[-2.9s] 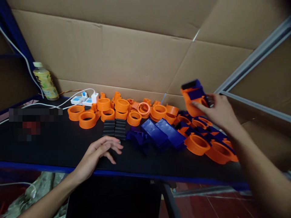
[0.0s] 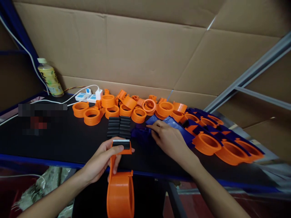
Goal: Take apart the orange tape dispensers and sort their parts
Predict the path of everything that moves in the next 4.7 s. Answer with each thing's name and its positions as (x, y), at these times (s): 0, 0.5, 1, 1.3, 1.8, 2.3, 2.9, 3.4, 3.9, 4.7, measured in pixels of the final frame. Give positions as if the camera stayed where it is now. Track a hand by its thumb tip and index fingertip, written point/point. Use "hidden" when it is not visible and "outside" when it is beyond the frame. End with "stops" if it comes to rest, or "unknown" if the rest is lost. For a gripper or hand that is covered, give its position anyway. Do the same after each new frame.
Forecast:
orange tape dispenser body: (121, 185) (119, 189) (118, 192) (118, 187) (119, 184) (124, 160) (118, 91) (119, 95) stops
serrated metal blade: (121, 141) (124, 152) (117, 140) hidden hidden hidden hidden hidden hidden hidden
black ridged plastic piece: (121, 145) (124, 156) (127, 157) (121, 148) (122, 124) hidden hidden hidden hidden hidden
left hand: (124, 144)/(129, 145) (133, 157)/(133, 154) (130, 158)/(133, 155) (124, 147)/(128, 144) (121, 142)/(125, 142) (107, 134)/(112, 130) (109, 135)/(117, 130) (113, 137)/(122, 137) (118, 139)/(125, 141) (120, 141)/(126, 146)
right hand: (154, 130)/(148, 126) (131, 148)/(130, 150) (121, 141)/(120, 142) (125, 135)/(120, 134) (119, 124)/(117, 121) (123, 134)/(117, 127) (113, 92)/(119, 86) (150, 89)/(154, 92) (192, 107)/(192, 104) (203, 98)/(203, 96)

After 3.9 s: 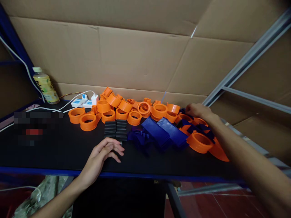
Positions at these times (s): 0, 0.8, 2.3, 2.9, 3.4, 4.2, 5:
orange tape dispenser body: hidden (189, 107) (127, 188) (126, 190) (118, 187) (126, 196) (130, 192)
blue plastic cover plate: hidden hidden (142, 165) (151, 161) (152, 127) (149, 129) (149, 129)
small blue side clip: hidden (181, 97) (125, 150) (123, 152) (120, 150) (129, 154) (128, 146)
serrated metal blade: hidden hidden hidden hidden hidden (119, 147) (117, 142)
left hand: (114, 143)/(120, 145) (115, 144)/(122, 149) (124, 151)/(125, 143) (122, 150)/(129, 144) (118, 148)/(128, 142) (120, 150)/(125, 149) (119, 146)/(121, 151)
right hand: (184, 108)/(185, 105) (193, 99)/(193, 97) (139, 161)/(131, 156) (148, 145)/(139, 136) (153, 120)/(151, 114) (133, 162)/(129, 147) (134, 153)/(128, 138)

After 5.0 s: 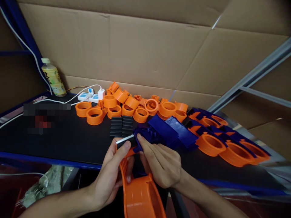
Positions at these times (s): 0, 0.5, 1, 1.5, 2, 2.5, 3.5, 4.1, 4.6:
orange tape dispenser body: (139, 191) (137, 190) (137, 189) (138, 189) (125, 183) (125, 185) (119, 195) (123, 186) (122, 188)
small blue side clip: (138, 144) (137, 144) (137, 146) (140, 143) (151, 128) hidden hidden hidden hidden
serrated metal blade: (125, 139) (125, 139) (125, 141) (126, 139) (119, 137) (120, 138) (120, 139) hidden hidden
black ridged plastic piece: (127, 144) (127, 143) (126, 145) (128, 144) (121, 141) (122, 142) (130, 160) (127, 142) (125, 128)
left hand: (128, 144)/(129, 148) (128, 142)/(129, 145) (127, 143)/(126, 146) (127, 141)/(126, 144) (123, 139)/(126, 143) (125, 140)/(127, 143) (135, 160)/(135, 158) (122, 139)/(125, 145) (125, 145)/(129, 149)
right hand: (143, 152)/(139, 136) (143, 151)/(137, 137) (140, 154)/(136, 141) (148, 145)/(143, 133) (159, 132)/(155, 125) (148, 154)/(140, 146) (127, 138)/(125, 139) (133, 142)/(127, 137) (120, 131)/(119, 129)

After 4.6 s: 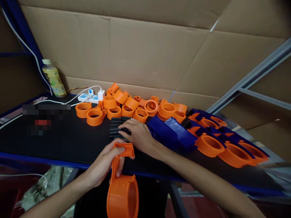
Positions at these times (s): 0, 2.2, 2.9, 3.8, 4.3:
orange tape dispenser body: (122, 188) (148, 94) stops
orange tape dispenser body: (207, 123) (205, 121) (162, 167) (137, 189) (138, 189)
blue plastic cover plate: hidden hidden (173, 146) (163, 126) (159, 126)
small blue side clip: hidden hidden (148, 134) (126, 147) (131, 149)
left hand: (125, 146)/(129, 149) (125, 144)/(132, 147) (128, 159)/(136, 137) (126, 145)/(134, 142) (122, 142)/(134, 139)
right hand: (120, 132)/(119, 129) (199, 103)/(200, 99) (167, 141)/(157, 130) (165, 125)/(161, 116) (163, 122)/(160, 116)

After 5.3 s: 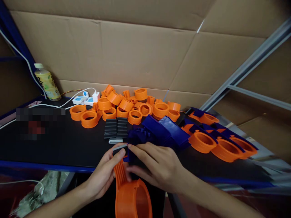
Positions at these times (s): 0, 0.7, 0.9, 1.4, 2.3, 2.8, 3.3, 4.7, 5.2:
orange tape dispenser body: (130, 193) (137, 193) (129, 191) (118, 192) (119, 197) (122, 191) (122, 191) (129, 94) (129, 95)
small blue side clip: (131, 154) (131, 151) (153, 129) (136, 131) hidden hidden hidden hidden hidden
serrated metal blade: (120, 147) (118, 147) (112, 146) (121, 148) (117, 140) hidden hidden hidden hidden
black ridged plastic piece: (120, 151) (120, 150) (114, 151) (121, 153) (130, 163) (124, 149) (124, 129) hidden hidden
left hand: (124, 148)/(127, 148) (124, 148)/(125, 156) (120, 146)/(125, 152) (126, 151)/(128, 147) (135, 166)/(136, 159) (125, 149)/(127, 146) (125, 152)/(128, 149) (119, 147)/(125, 149) (123, 149)/(127, 154)
right hand: (134, 164)/(132, 146) (137, 157)/(132, 147) (153, 136)/(149, 131) (145, 135)/(138, 130) (123, 138)/(123, 140) (127, 150)/(121, 144) (127, 131)/(126, 128) (134, 95)/(134, 89) (196, 101)/(200, 100)

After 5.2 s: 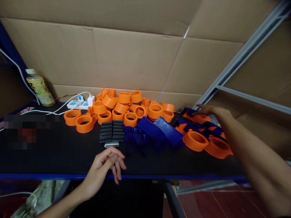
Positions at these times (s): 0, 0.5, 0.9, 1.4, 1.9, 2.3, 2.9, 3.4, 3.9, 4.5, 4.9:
orange tape dispenser body: (198, 117) (194, 106) (189, 94) (135, 185) (130, 197) (122, 193) (126, 193) (132, 197) (123, 200) (120, 197) (121, 200)
blue plastic cover plate: hidden hidden (203, 87) (181, 114) (143, 162) (170, 123) (166, 128) stops
small blue side clip: hidden hidden (195, 83) (118, 152) (114, 161) (113, 155) (124, 153) (128, 157) (137, 130) (131, 131) hidden
serrated metal blade: hidden hidden hidden hidden hidden hidden hidden (119, 150) (117, 156) (119, 152) (124, 157)
black ridged plastic piece: hidden hidden (189, 78) hidden hidden hidden hidden (120, 155) (119, 161) (120, 158) (123, 163)
left hand: (118, 152)/(122, 157) (120, 154)/(125, 159) (112, 148)/(122, 146) (117, 156)/(121, 143) (115, 158)/(122, 149) (109, 148)/(122, 145) (115, 150)/(122, 152) (122, 154)/(127, 156) (120, 158)/(127, 158) (122, 157)/(127, 153) (126, 164)/(129, 157)

